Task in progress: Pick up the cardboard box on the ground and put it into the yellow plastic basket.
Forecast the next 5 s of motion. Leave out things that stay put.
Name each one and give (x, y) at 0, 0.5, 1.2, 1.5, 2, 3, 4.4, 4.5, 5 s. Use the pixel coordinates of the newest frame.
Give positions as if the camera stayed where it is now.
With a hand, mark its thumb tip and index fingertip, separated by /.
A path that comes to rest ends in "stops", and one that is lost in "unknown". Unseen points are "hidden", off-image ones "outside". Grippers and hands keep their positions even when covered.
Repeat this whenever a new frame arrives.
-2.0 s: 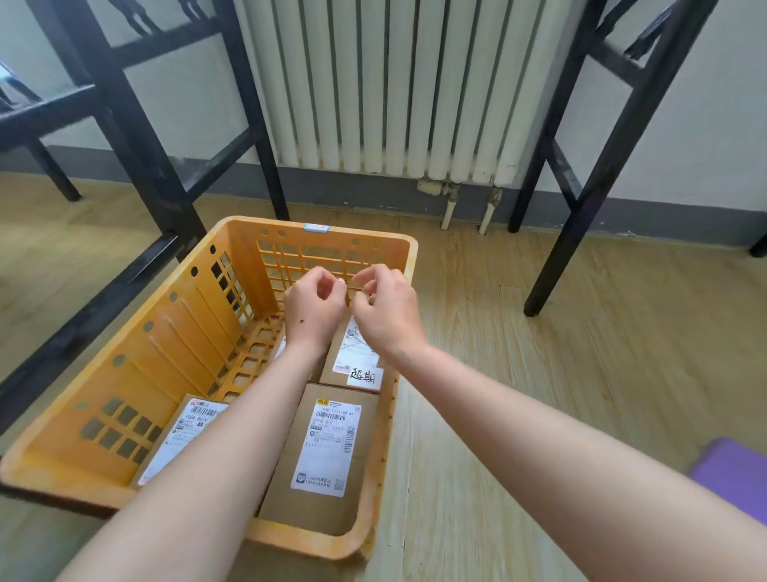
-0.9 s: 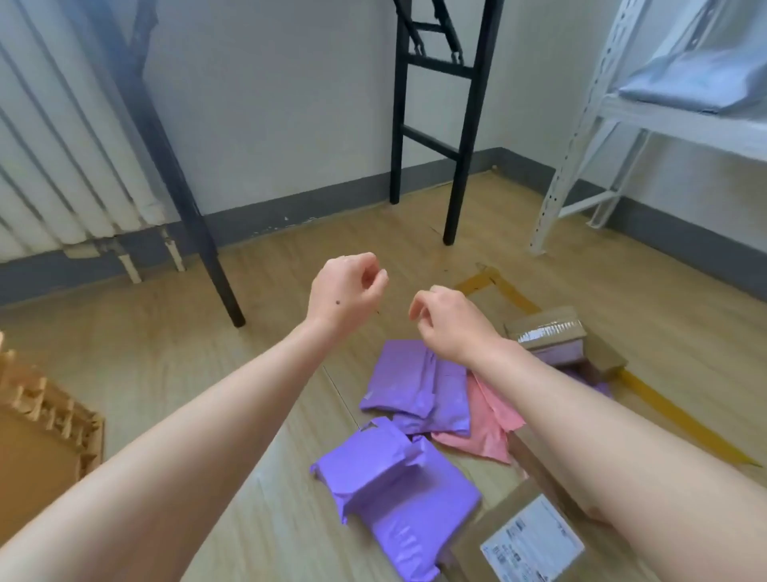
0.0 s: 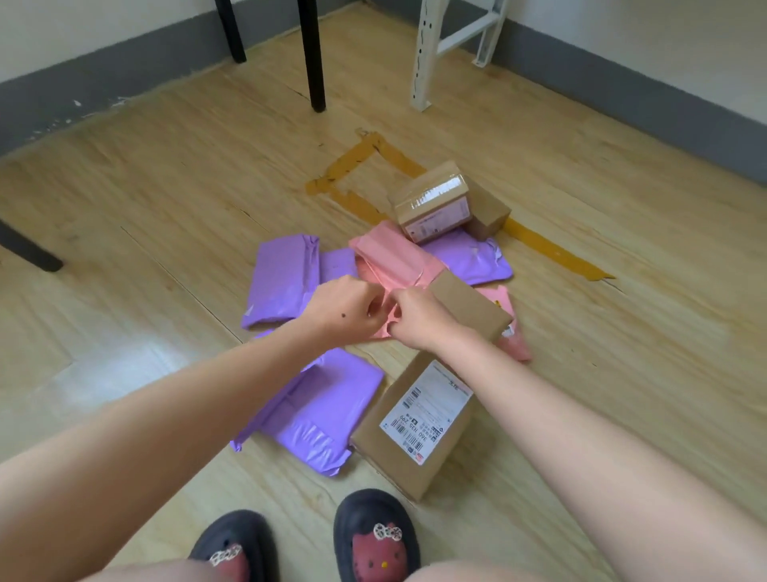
flat cardboard box with white label: (417, 420) (411, 421) (391, 341) (287, 284) (21, 334) outside outside outside outside
left hand: (386, 300)/(369, 312) (411, 390)/(389, 373) (381, 330)/(389, 293) (291, 279)/(293, 228) (84, 295)/(88, 191) outside outside outside outside
right hand: (391, 325)/(383, 317) (420, 388)/(463, 353) (421, 312)/(444, 289) (313, 269)/(377, 214) (125, 315)/(114, 224) outside outside outside outside

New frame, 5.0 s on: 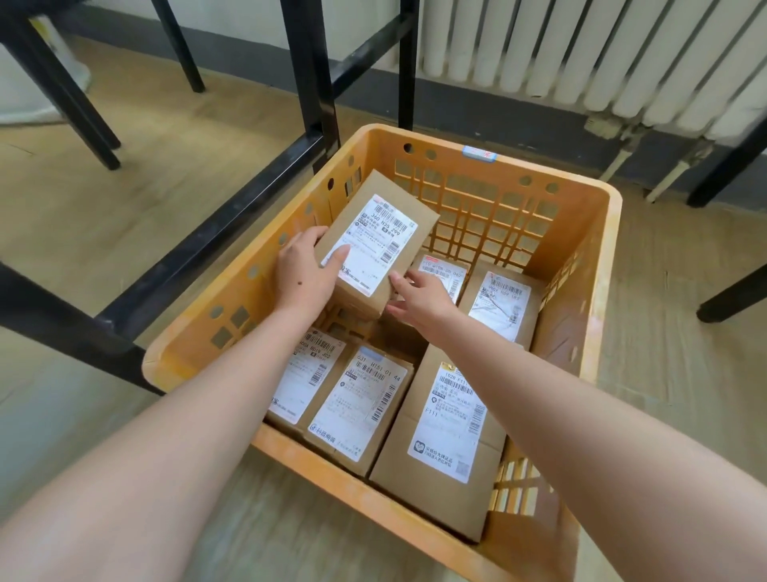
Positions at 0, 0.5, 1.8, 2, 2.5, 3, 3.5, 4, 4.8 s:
flat cardboard box with white label: (374, 244) (367, 272) (365, 285) (365, 289) (363, 290) (388, 317) stops
left hand: (345, 244)/(327, 225) (346, 283)/(335, 252) (382, 337)/(390, 283) (376, 339)/(387, 285) (382, 342)/(383, 289) (419, 273)/(411, 280) (504, 310)/(497, 316) outside outside
right hand: (391, 277)/(395, 268) (384, 298)/(393, 287) (427, 341)/(404, 300) (426, 341)/(403, 300) (421, 344)/(403, 303) (464, 303)/(443, 289) (642, 309)/(611, 299) outside outside

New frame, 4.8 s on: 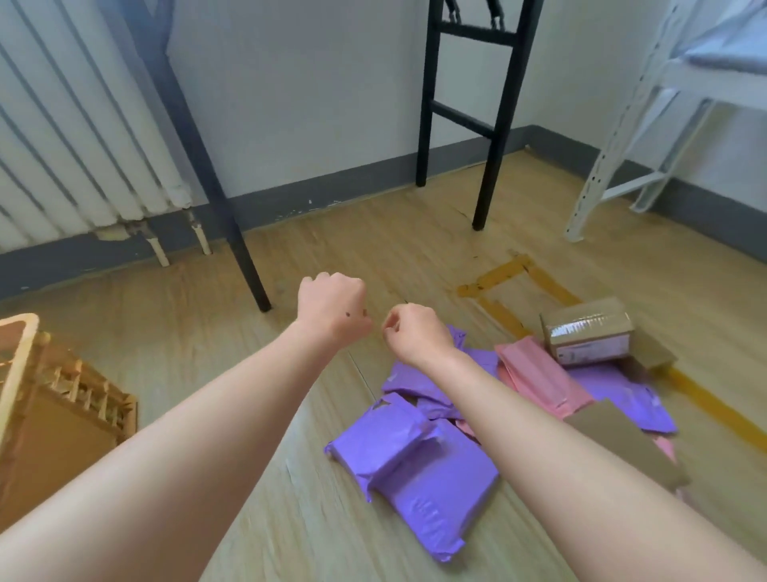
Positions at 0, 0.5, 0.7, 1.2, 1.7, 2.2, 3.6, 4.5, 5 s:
small taped cardboard box with label: (623, 442) (623, 442) (623, 442) (621, 451) (536, 386) (434, 304) (9, 364) outside outside
left hand: (357, 305)/(348, 308) (503, 324)/(489, 321) (518, 344)/(510, 340) (509, 361)/(506, 362) (510, 364)/(500, 340) (414, 297)/(411, 313) outside outside outside
right hand: (394, 331)/(381, 332) (511, 341)/(506, 335) (532, 405)/(561, 358) (574, 453)/(592, 401) (521, 359)/(561, 344) (448, 277)/(459, 279) (35, 358)/(78, 354) outside outside

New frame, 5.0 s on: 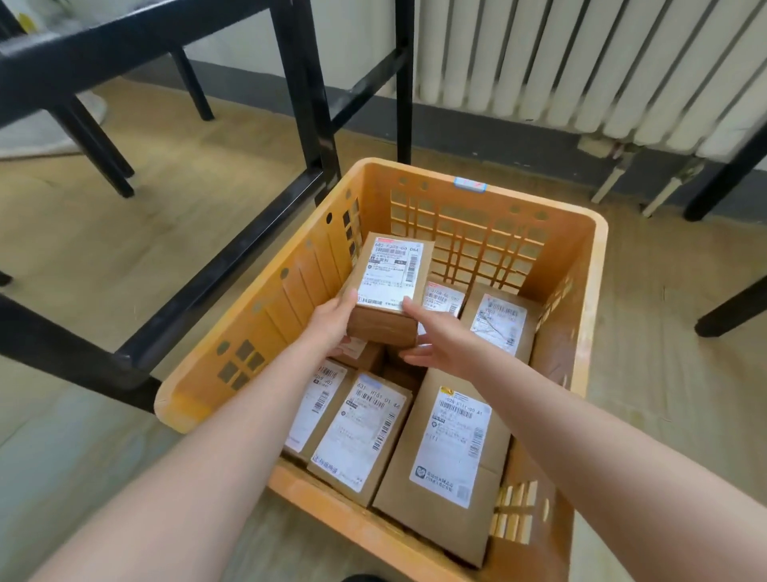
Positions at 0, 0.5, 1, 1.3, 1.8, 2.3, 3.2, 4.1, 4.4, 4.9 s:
small taped cardboard box with label: (389, 288) (357, 290) (363, 285) (370, 284) (387, 263) (391, 212) (394, 234) (397, 250) stops
left hand: (355, 286)/(356, 293) (319, 291)/(323, 273) (381, 306)/(367, 257) (388, 306)/(375, 257) (404, 276)/(356, 220) (419, 249)/(350, 193) (416, 266)/(358, 220) (415, 278)/(384, 229) (408, 276)/(385, 234) (528, 224)/(514, 249)
right hand: (395, 301)/(401, 318) (352, 318)/(371, 330) (368, 340)/(381, 325) (392, 343)/(397, 327) (417, 303)/(440, 277) (418, 309)/(433, 290) (405, 326)/(412, 306) (407, 327)/(409, 312) (418, 315)/(419, 297) (564, 275)/(542, 257)

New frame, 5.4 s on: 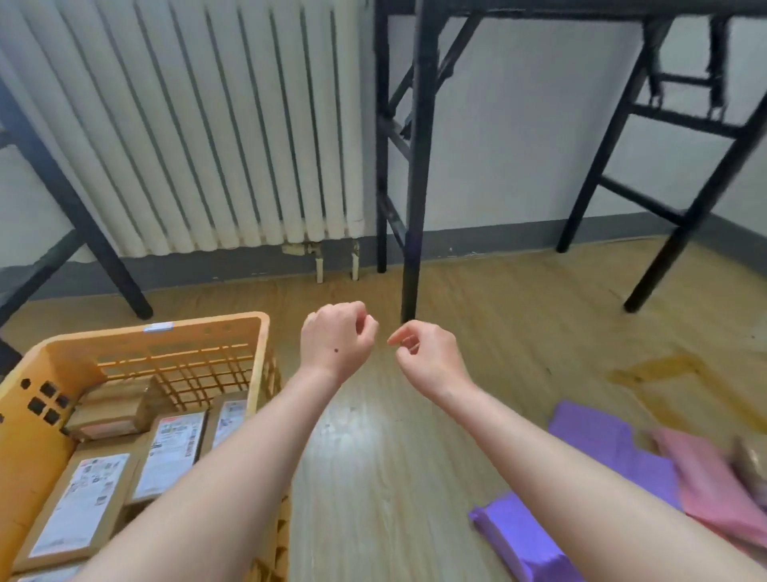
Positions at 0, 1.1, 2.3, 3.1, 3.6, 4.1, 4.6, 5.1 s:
thick cardboard box with shiny tape: (750, 466) (750, 466) outside (684, 412) (637, 367) (515, 299) (392, 282) (199, 332)
left hand: (370, 312)/(362, 335) (687, 413)/(671, 413) (704, 465)/(685, 401) (710, 390)/(665, 366) (654, 342)/(626, 333) (506, 279)/(485, 283) (352, 274)/(360, 280) (146, 324)/(176, 327)
right hand: (403, 343)/(388, 343) (728, 473)/(717, 445) outside (739, 389)/(720, 397) (698, 352)/(671, 359) (565, 323)/(549, 302) (401, 296)/(411, 282) (205, 324)/(220, 332)

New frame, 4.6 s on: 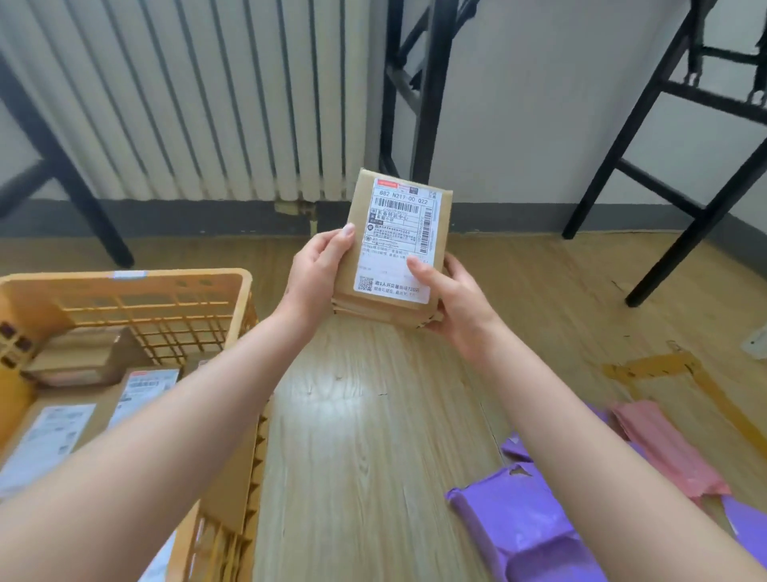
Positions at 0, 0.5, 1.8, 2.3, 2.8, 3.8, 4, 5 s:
thick cardboard box with shiny tape: (393, 247) (141, 284) outside outside outside outside outside hidden
left hand: (350, 231)/(358, 240) (110, 265)/(148, 273) outside outside outside (18, 518)/outside (41, 448)/(11, 447) (534, 336)/(514, 343)
right hand: (403, 262)/(415, 248) (179, 272)/(197, 283) unknown

